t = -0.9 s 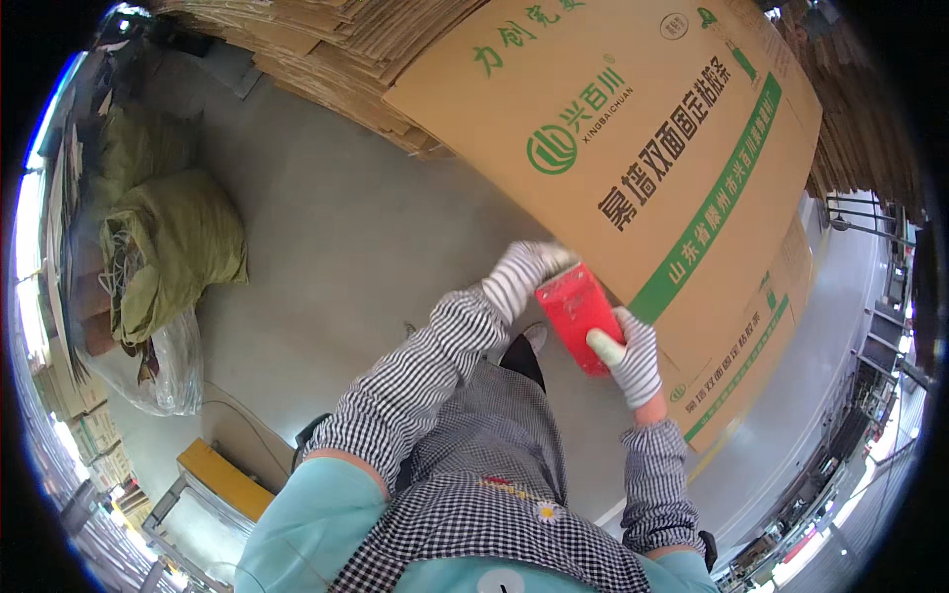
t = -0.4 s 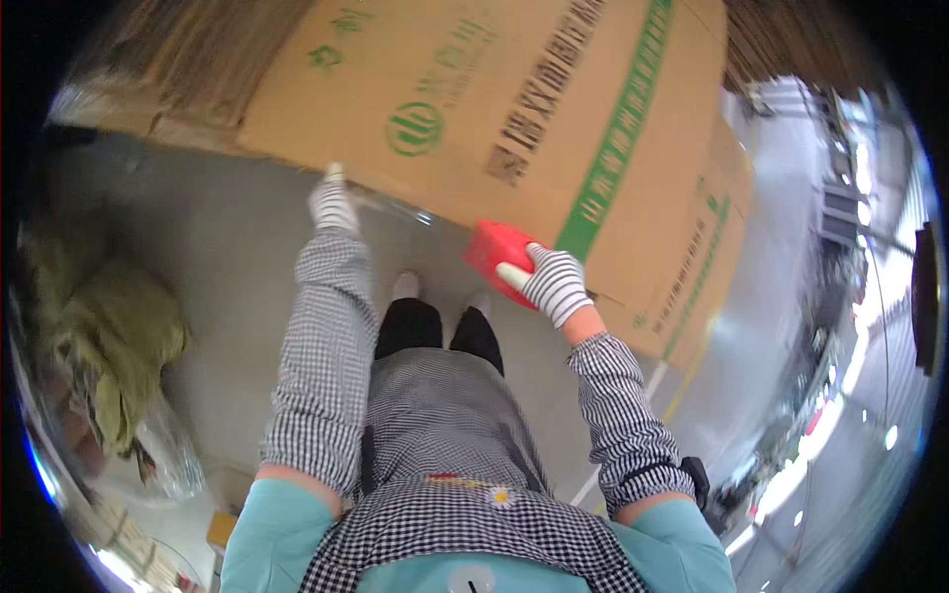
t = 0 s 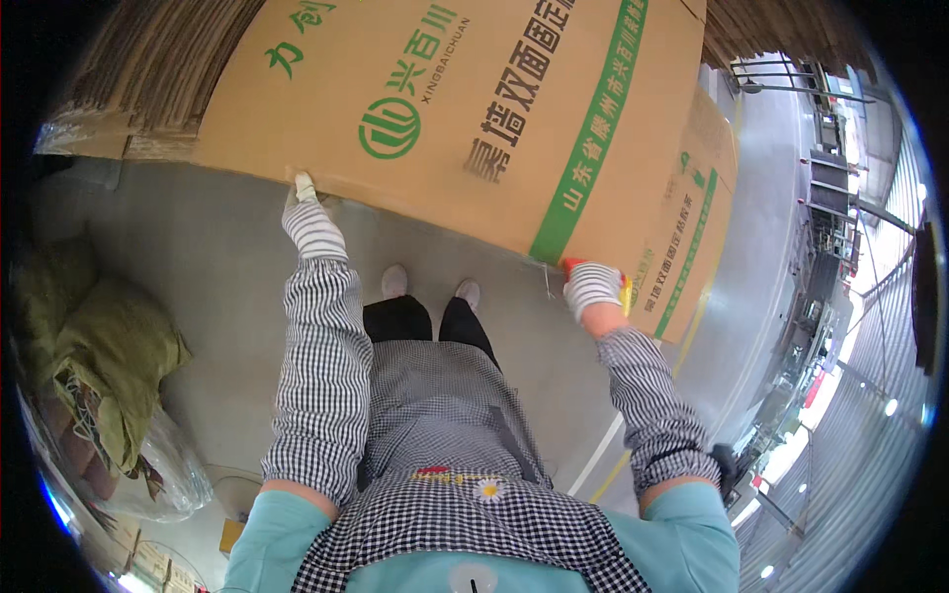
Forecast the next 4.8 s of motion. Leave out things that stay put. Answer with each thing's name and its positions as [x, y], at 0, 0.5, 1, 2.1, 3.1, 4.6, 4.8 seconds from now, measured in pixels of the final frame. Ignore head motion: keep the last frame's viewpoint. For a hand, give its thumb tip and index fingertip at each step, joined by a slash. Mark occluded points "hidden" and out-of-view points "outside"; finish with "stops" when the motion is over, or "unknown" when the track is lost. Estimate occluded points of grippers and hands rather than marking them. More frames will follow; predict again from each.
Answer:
red tape dispenser: [581, 273] [614, 203] [578, 201] [562, 310] [619, 436] [630, 421] [656, 409]
large flattened printed cardboard box: [497, 89] [513, 69] [513, 69] [565, 11] [725, 296] [601, 283] [618, 127]
left hand: [298, 171]/[307, 173] [376, 189]/[340, 180] [436, 193]/[440, 189] [420, 202]/[435, 182] [486, 442]/[478, 413] [429, 452]/[422, 432] [448, 349]/[450, 330]
right hand: [572, 285]/[587, 285] [597, 230]/[621, 216] [567, 235]/[594, 212] [551, 336]/[577, 322] [599, 458]/[624, 441] [610, 447]/[632, 432] [634, 436]/[656, 421]

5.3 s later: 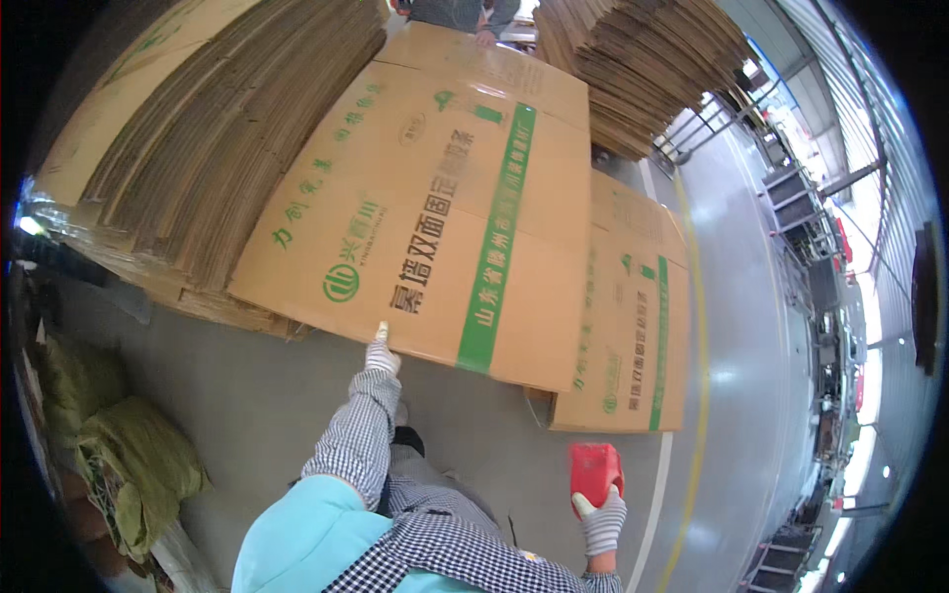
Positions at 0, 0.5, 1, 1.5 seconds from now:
red tape dispenser: [596, 471] [647, 475] [670, 468] [662, 506]
large flattened printed cardboard box: [445, 193] [411, 193] [493, 338] [470, 261]
left hand: [387, 322]/[390, 321] [442, 356]/[405, 320] [516, 444]/[531, 415] [453, 400]/[455, 374]
right hand: [578, 500]/[601, 489] [631, 485]/[654, 473] [660, 477]/[671, 469] [654, 512]/[663, 505]

